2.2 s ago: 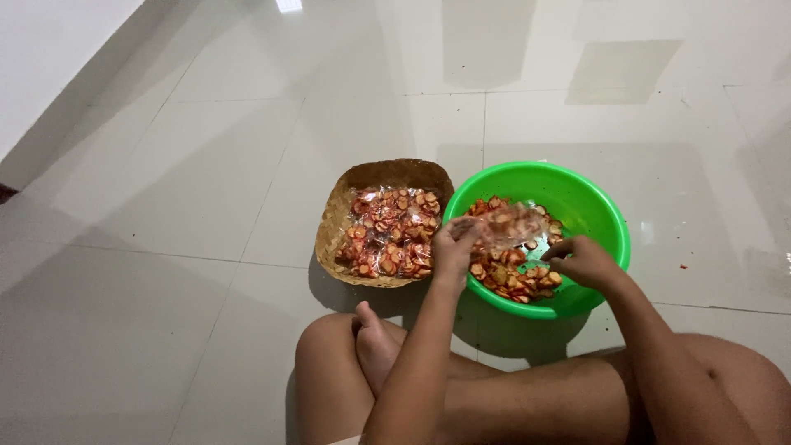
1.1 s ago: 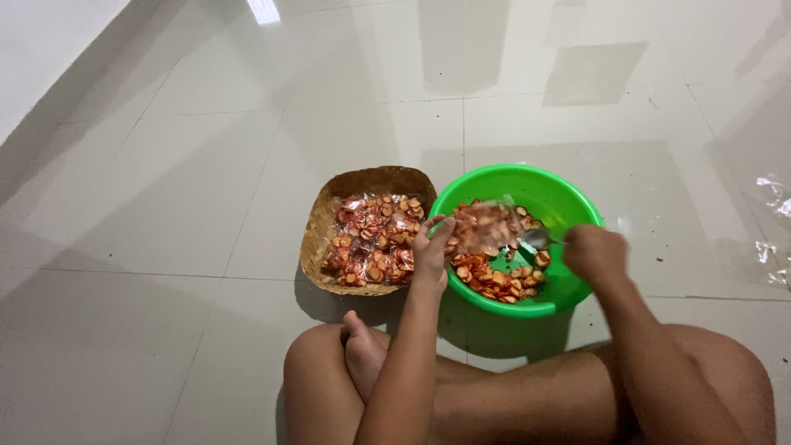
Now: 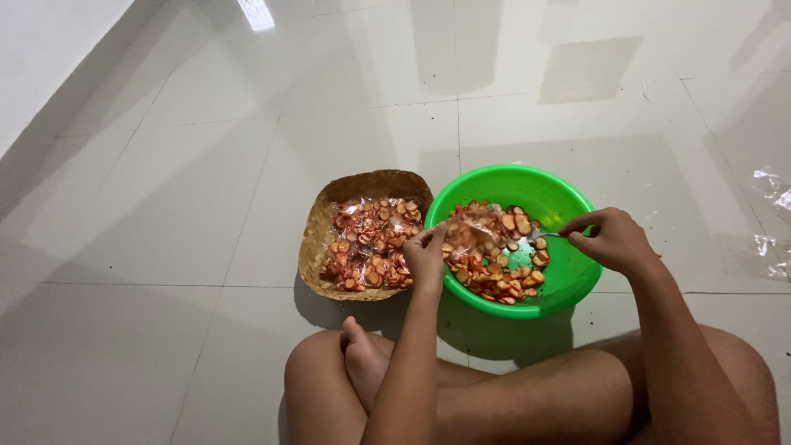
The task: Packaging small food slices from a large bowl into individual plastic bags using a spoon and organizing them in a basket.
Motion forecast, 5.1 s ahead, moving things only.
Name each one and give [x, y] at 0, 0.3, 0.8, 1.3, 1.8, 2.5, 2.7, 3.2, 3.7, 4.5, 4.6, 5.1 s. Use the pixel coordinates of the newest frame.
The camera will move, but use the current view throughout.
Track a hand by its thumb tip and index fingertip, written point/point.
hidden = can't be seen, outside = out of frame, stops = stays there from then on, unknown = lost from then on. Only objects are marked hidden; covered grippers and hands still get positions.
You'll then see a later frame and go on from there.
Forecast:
metal spoon: [544, 234] [532, 240] [542, 239] [507, 228] [548, 206] [525, 238] [558, 227] [513, 202] [502, 208] [540, 208] [542, 234] [522, 251]
small clear plastic bag: [473, 231] [490, 236] [485, 235] [474, 238] [462, 233] [469, 233] [474, 235] [480, 232] [481, 239] [441, 244] [437, 246] [440, 238]
left hand: [446, 225]/[448, 230] [467, 233]/[468, 233] [458, 230]/[460, 234] [446, 221]/[458, 226] [439, 224]/[442, 227] [443, 230]/[443, 237] [446, 236]/[446, 240] [471, 235]/[460, 221] [469, 228]/[449, 232] [398, 238]/[432, 228] [399, 239]/[430, 232] [389, 235]/[414, 239]
right hand: [573, 236]/[561, 235] [548, 244]/[535, 238] [562, 243]/[550, 237] [531, 234]/[521, 235] [570, 217]/[565, 215] [548, 244]/[539, 240] [575, 235]/[568, 231] [524, 213]/[516, 221] [508, 236]/[504, 229] [559, 218]/[565, 229] [560, 242]/[569, 249] [533, 255]/[531, 257]

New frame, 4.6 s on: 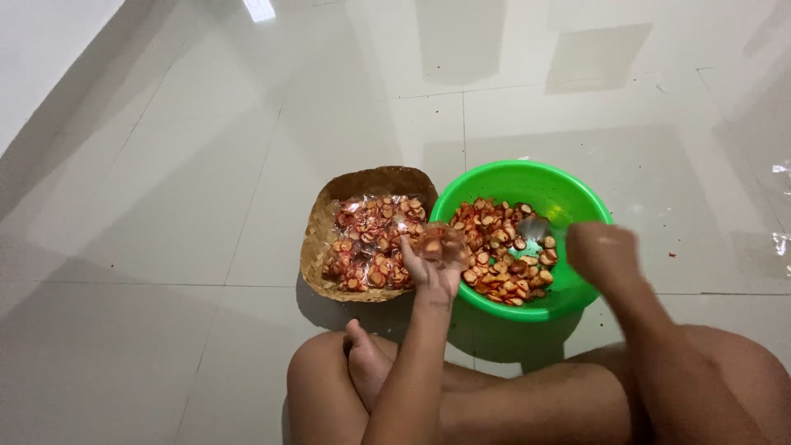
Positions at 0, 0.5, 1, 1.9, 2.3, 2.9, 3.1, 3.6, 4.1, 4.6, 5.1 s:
metal spoon: [550, 231] [529, 249] [559, 228] [505, 237] [490, 221] [577, 200] [549, 221] [549, 219] [523, 232] [553, 210] [516, 219]
small clear plastic bag: [441, 244] [444, 236] [450, 233] [473, 243] [478, 239] [459, 229] [451, 230] [450, 232] [448, 231] [459, 230] [467, 233]
left hand: [402, 236]/[434, 230] [392, 232]/[417, 236] [406, 229]/[405, 229] [440, 232]/[449, 231] [440, 232]/[454, 229] [413, 225]/[432, 223] [401, 226]/[420, 230] [400, 231]/[419, 232] [403, 231]/[419, 232] [407, 223]/[412, 222] [430, 228]/[446, 227]
right hand: [569, 239]/[577, 246] [541, 254]/[539, 255] [579, 234]/[577, 233] [527, 249]/[518, 225] [514, 223]/[504, 217] [633, 185]/[623, 186] [581, 199]/[567, 206] [581, 204]/[566, 207] [563, 215]/[548, 218] [606, 196]/[588, 201] [556, 213]/[540, 211]

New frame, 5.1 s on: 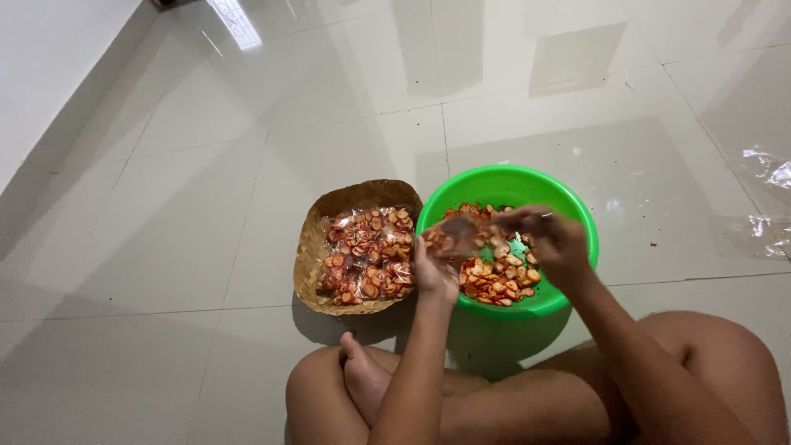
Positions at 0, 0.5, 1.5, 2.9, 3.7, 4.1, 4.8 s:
metal spoon: [492, 221] [507, 242] [495, 223] [518, 217] [524, 227] [514, 233] [506, 238]
left hand: [416, 236]/[431, 235] [391, 240]/[411, 238] [424, 238]/[431, 234] [401, 240]/[418, 229] [413, 242]/[428, 235] [402, 241]/[415, 231] [395, 243]/[408, 233]
right hand: [529, 212]/[514, 212] [530, 221]/[522, 227] [533, 208]/[522, 209] [555, 203]/[544, 208] [547, 209]/[536, 216] [538, 213]/[527, 218] [539, 215]/[529, 222]

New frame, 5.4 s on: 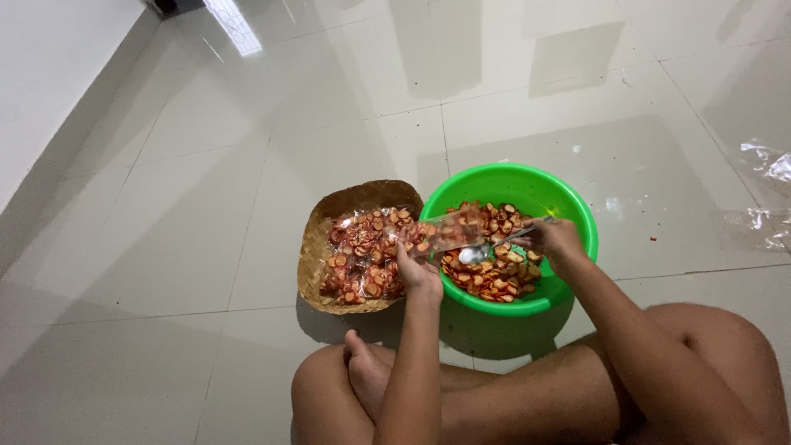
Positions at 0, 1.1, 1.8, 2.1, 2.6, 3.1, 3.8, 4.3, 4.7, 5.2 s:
metal spoon: [502, 241] [543, 210] [501, 215] [493, 219] [516, 225] [501, 242] [528, 231] [545, 209] [537, 211] [535, 196]
small clear plastic bag: [441, 232] [437, 235] [458, 236] [462, 236] [443, 232] [442, 230] [444, 231] [455, 240] [459, 238] [451, 235]
left hand: [394, 243]/[406, 233] [391, 243]/[394, 236] [427, 238]/[429, 225] [427, 235]/[434, 233] [404, 236]/[412, 237] [401, 235]/[426, 237] [405, 236]/[407, 238] [417, 233]/[422, 236] [423, 231]/[430, 235] [415, 234]/[426, 233]
right hand: [537, 219]/[525, 225] [574, 200]/[570, 202] [541, 203]/[526, 207] [532, 208]/[517, 213] [536, 207]/[528, 214] [521, 218]/[512, 226] [559, 216]/[551, 217] [587, 200]/[575, 205] [577, 197]/[561, 203] [590, 187]/[573, 192]

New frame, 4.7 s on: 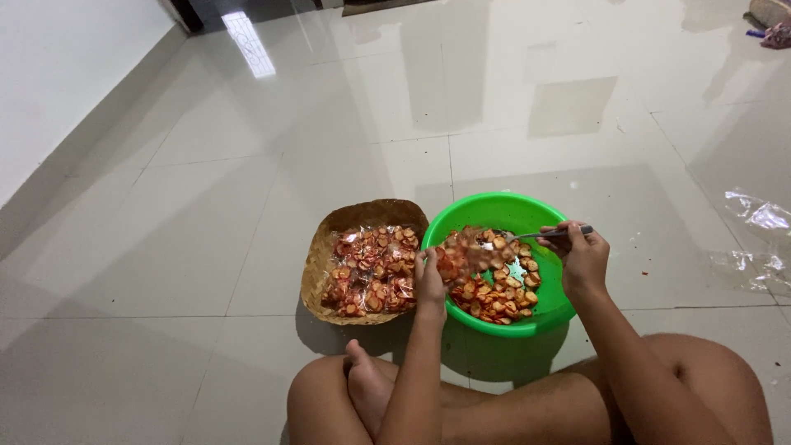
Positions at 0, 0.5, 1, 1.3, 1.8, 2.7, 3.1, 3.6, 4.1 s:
metal spoon: [536, 235] [537, 219] [507, 259] [515, 258] [518, 253] [517, 256] [515, 256] [563, 227] [498, 246]
left hand: [429, 246]/[434, 251] [421, 249]/[430, 249] [418, 251]/[426, 251] [416, 250]/[425, 252] [414, 250]/[420, 252] [413, 250]/[417, 251] [412, 250]/[418, 251] [408, 251]/[414, 255] [437, 247]/[443, 251]
right hand: [575, 225]/[560, 229] [588, 214]/[572, 217] [523, 244]/[515, 248] [538, 241]/[524, 247] [544, 235]/[531, 241] [537, 237]/[527, 245] [538, 238]/[525, 243] [597, 225]/[586, 226] [528, 231]/[517, 236]

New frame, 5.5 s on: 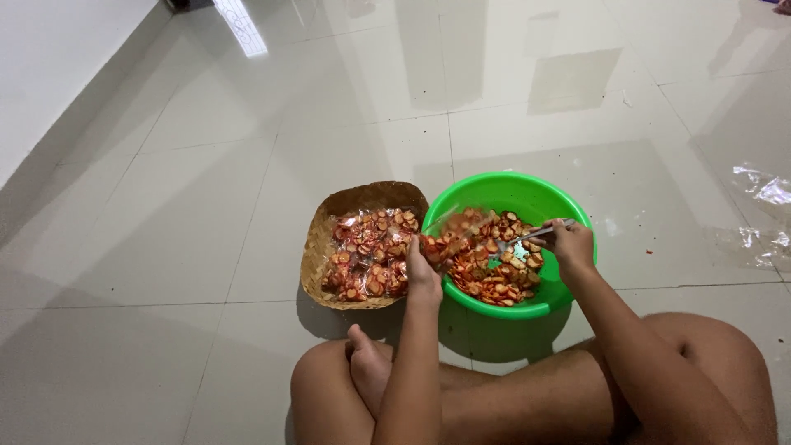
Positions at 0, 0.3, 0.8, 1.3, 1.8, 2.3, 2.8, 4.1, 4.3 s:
metal spoon: [529, 235] [524, 233] [532, 219] [555, 199] [512, 241] [538, 228] [544, 213] [558, 203] [535, 228]
small clear plastic bag: [451, 237] [450, 238] [458, 239] [453, 237] [450, 234] [449, 235] [458, 233] [459, 237] [468, 236]
left hand: [412, 235]/[425, 239] [411, 237]/[418, 242] [429, 225]/[429, 232] [413, 233]/[432, 238] [409, 232]/[431, 236] [408, 233]/[411, 237] [419, 227]/[420, 235] [425, 233]/[434, 236] [445, 228]/[454, 234]
right hand: [558, 220]/[542, 227] [565, 219]/[553, 223] [580, 202]/[565, 211] [603, 196]/[579, 205] [516, 228]/[510, 238] [573, 213]/[557, 218] [587, 206]/[572, 211] [608, 196]/[590, 201] [568, 210]/[554, 217]

